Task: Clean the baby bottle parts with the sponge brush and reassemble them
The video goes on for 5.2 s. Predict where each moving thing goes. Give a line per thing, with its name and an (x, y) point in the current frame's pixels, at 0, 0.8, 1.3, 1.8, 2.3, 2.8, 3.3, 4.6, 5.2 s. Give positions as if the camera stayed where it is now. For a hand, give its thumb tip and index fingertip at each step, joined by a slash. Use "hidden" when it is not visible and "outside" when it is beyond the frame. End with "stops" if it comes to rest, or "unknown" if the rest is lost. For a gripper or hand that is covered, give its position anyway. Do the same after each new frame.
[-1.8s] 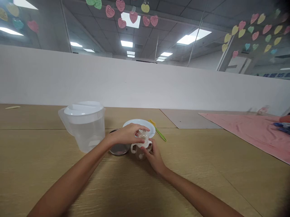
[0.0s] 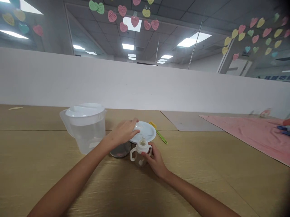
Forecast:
white bottle collar ring: (143, 146) (144, 146) (147, 147) (144, 145) (142, 133) (144, 124) (133, 113) (135, 121) (153, 140)
clear silicone nipple: (143, 141) (143, 141) (144, 141) (144, 141) (142, 129) (143, 120) (130, 108) (134, 116) (152, 135)
left hand: (140, 129)/(138, 123) (144, 147)/(151, 138) (154, 145)/(144, 139) (146, 134)/(141, 137) (141, 123)/(141, 125) (140, 116)/(143, 116) (127, 105)/(130, 104) (133, 113)/(135, 113) (151, 130)/(154, 131)
right hand: (142, 152)/(144, 146) (142, 151)/(144, 146) (143, 151)/(147, 149) (142, 152)/(145, 146) (143, 152)/(145, 145) (144, 155)/(142, 143) (153, 142)/(154, 130) (154, 139)/(153, 135) (156, 151)/(158, 135)

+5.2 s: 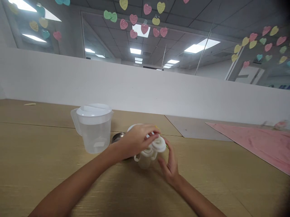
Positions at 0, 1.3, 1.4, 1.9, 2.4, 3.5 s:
white bottle collar ring: (159, 145) (163, 160) (163, 160) (164, 162) (167, 164) (165, 164)
clear silicone nipple: (157, 140) (162, 157) (162, 157) hidden hidden (164, 155)
left hand: (158, 134)/(160, 135) (156, 158)/(160, 154) (157, 158)/(160, 153) (159, 159)/(161, 155) (160, 159)/(164, 158) (163, 155)/(164, 153)
right hand: (160, 156)/(163, 140) (154, 165)/(160, 149) (154, 164)/(160, 150) (154, 161)/(160, 154) (156, 160)/(162, 159) (157, 164)/(167, 149)

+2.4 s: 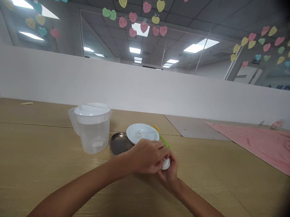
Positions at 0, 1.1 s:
right hand: (155, 159)/(161, 158) (156, 163)/(166, 149)

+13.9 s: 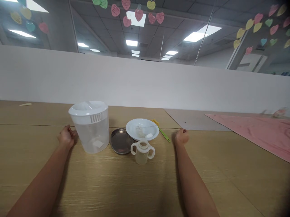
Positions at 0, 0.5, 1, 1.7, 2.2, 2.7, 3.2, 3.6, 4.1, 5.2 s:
clear silicone nipple: (141, 133) (141, 133) (141, 133) (141, 133) hidden hidden hidden (142, 136) (144, 134) (144, 127)
yellow sponge brush with green handle: (162, 131) (162, 131) (162, 131) (162, 131) (162, 131) (162, 131) (162, 131) (161, 128) (163, 129) (169, 119)
right hand: (183, 130)/(180, 130) (239, 105)/(231, 99) outside/(241, 129) (160, 120)/(159, 125) (150, 124)/(151, 125) (152, 122)/(151, 123) (154, 118)/(154, 118) (167, 135)/(167, 130) (167, 136)/(168, 131) (173, 133)/(171, 130)

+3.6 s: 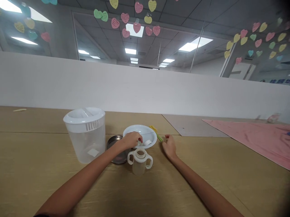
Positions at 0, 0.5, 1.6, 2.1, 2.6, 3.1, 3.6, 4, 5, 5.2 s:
clear silicone nipple: (140, 143) (142, 141) (142, 133) (142, 118) (134, 118) (122, 141) hidden hidden hidden hidden
yellow sponge brush with green handle: (158, 136) (160, 137) (166, 126) (157, 128) (148, 134) (154, 132) (152, 133) stops
left hand: (136, 141)/(142, 143) (140, 142)/(143, 143) (141, 133)/(143, 134) (140, 120)/(141, 119) (134, 118)/(134, 118) (120, 141)/(121, 142) (121, 143)/(123, 143) (128, 152)/(134, 143) (134, 149)/(136, 144) (132, 151)/(137, 142)
right hand: (165, 141)/(165, 136) (165, 142)/(166, 137) (171, 140)/(169, 136) (160, 141)/(158, 142) (156, 144)/(155, 147) stops

